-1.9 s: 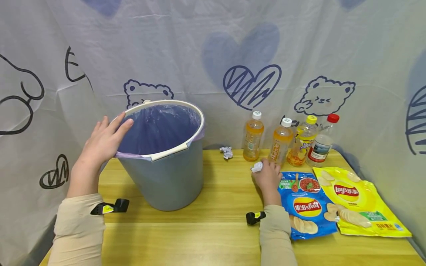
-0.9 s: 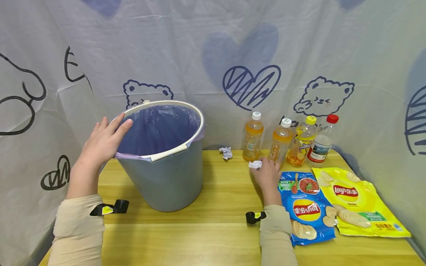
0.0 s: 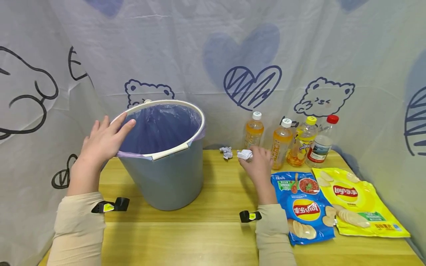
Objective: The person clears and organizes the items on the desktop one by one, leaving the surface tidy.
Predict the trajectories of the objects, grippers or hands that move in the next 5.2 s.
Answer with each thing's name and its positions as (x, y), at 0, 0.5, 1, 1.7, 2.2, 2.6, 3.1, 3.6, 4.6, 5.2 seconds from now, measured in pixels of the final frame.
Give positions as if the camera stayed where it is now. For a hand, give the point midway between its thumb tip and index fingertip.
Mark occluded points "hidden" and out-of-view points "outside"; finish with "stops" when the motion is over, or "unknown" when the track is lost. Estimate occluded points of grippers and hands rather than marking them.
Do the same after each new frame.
crumpled white paper ball: (246, 154) (236, 153) (233, 142) (225, 126) (218, 113) (210, 108) (196, 108) (185, 110) hidden hidden
right hand: (241, 153) (232, 151) (229, 141) (222, 126) (215, 114) (207, 109) (194, 109) (185, 111) (185, 113) (203, 112)

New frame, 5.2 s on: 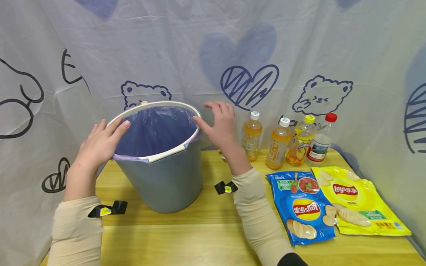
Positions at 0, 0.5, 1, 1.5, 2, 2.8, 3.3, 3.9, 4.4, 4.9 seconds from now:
right hand: (199, 113) (217, 120) (223, 132) (223, 140) (219, 145) (221, 151) (221, 155) (223, 159) (225, 160) (226, 155)

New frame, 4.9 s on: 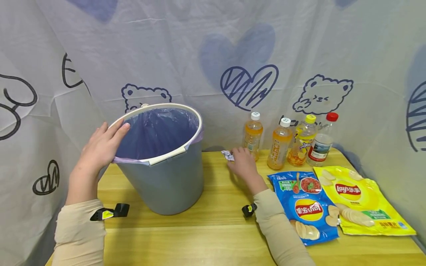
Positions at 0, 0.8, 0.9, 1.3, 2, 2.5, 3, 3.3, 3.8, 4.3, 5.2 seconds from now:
crumpled white paper ball: (228, 155) (227, 145) (227, 144) (225, 137) (217, 121) (207, 111) (193, 112) (187, 113) (183, 115) hidden hidden
right hand: (227, 156) (227, 147) (227, 146) (225, 139) (219, 124) (210, 115) (197, 116) (191, 118) (188, 119) (188, 119) (197, 121)

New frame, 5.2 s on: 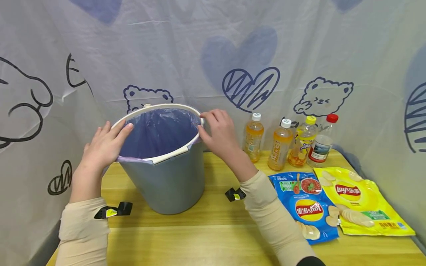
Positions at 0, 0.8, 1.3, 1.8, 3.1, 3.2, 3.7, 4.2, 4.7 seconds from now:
right hand: (200, 123) (221, 141) (233, 152) (248, 160) (295, 167) (297, 167) (305, 173) (307, 180) (308, 182)

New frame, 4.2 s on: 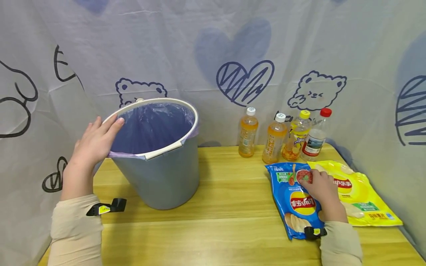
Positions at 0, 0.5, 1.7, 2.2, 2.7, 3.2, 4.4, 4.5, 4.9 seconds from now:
blue Lay's chip bag: (299, 200) (299, 200) (293, 202) (290, 200) (290, 198) (288, 194) (275, 180) (273, 178) (269, 169)
right hand: (300, 175) (301, 176) (298, 180) (295, 171) (295, 166) (295, 162) (278, 150) (277, 149) (272, 143)

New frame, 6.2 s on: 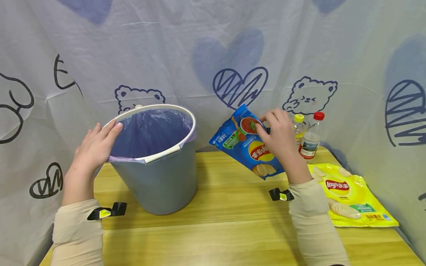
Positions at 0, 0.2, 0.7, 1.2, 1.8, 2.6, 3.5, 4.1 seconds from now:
blue Lay's chip bag: (252, 144) (251, 140) (246, 132) (241, 120) (234, 107) (214, 99) (183, 115) (176, 119)
right hand: (255, 124) (255, 120) (254, 114) (256, 104) (253, 94) (237, 88) (184, 121) (173, 132)

